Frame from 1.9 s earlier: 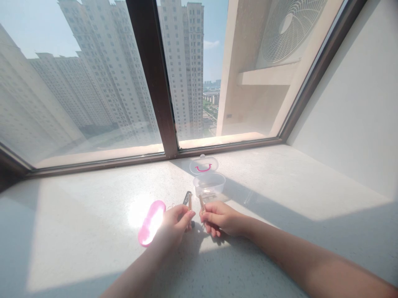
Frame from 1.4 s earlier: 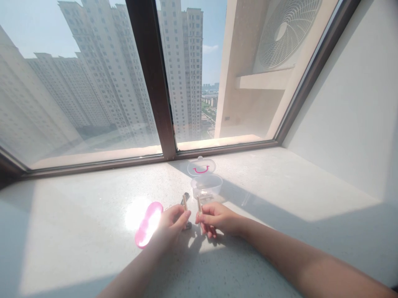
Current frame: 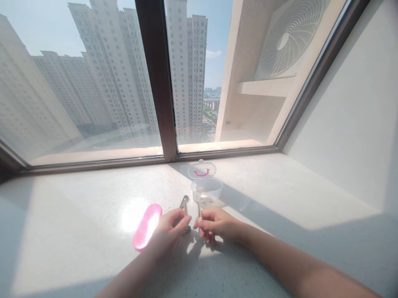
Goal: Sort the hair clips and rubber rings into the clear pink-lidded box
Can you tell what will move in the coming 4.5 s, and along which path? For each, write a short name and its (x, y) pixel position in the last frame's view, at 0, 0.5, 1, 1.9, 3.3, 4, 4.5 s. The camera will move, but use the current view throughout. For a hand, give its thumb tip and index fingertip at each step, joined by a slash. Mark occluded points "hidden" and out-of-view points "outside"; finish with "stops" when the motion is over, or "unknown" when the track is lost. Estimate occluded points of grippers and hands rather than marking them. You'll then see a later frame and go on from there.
right hand: (196, 224)/(196, 230) (196, 225)/(197, 230) (196, 226)/(197, 230) (196, 226)/(197, 230) (194, 225)/(199, 231) (196, 232)/(203, 236) (197, 230)/(202, 236)

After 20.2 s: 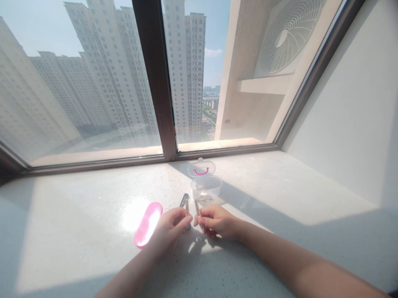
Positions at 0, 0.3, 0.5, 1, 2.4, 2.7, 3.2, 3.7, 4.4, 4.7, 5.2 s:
beige hair clip: (187, 208) (188, 208) (188, 208) (188, 209) (190, 211) (190, 210) (190, 209) (190, 209) (189, 209) (190, 209) (193, 217)
left hand: (191, 216)/(186, 228) (191, 216)/(186, 228) (191, 216)/(186, 228) (192, 217)/(186, 228) (194, 222)/(187, 229) (195, 220)/(187, 230) (194, 219)/(187, 230) (194, 219)/(188, 229) (194, 219)/(189, 229) (194, 219)/(189, 229) (198, 228)/(187, 232)
right hand: (197, 223)/(198, 227) (197, 222)/(197, 226) (197, 222)/(197, 226) (197, 221)/(198, 227) (197, 224)/(201, 227) (197, 225)/(200, 228) (197, 222)/(200, 226) (196, 222)/(199, 226) (196, 222)/(199, 226) (196, 222)/(198, 225) (196, 224)/(201, 235)

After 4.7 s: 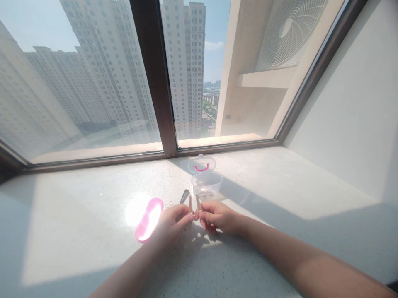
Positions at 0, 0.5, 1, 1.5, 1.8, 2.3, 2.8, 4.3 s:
beige hair clip: (190, 204) (193, 212) (197, 206) (201, 198) (203, 190) (210, 176) hidden hidden
beige hair clip: (198, 204) (196, 209) (198, 204) (202, 197) (204, 189) (212, 175) hidden hidden
black hair clip: (185, 196) (185, 196) (185, 196) (185, 196) (185, 196) (185, 196) (185, 196) (187, 212)
left hand: (195, 214)/(190, 224) (199, 223)/(188, 227) (195, 218)/(198, 211) (197, 226)/(199, 196) (200, 229)/(201, 200) (202, 232)/(207, 221) (189, 218)/(195, 217) (181, 212)/(185, 216)
right hand: (197, 217)/(199, 220) (197, 219)/(201, 229) (197, 214)/(199, 225) (200, 204)/(196, 210) (206, 193)/(201, 195) (217, 176)/(220, 180) (217, 184)/(216, 183) (195, 210)/(193, 207)

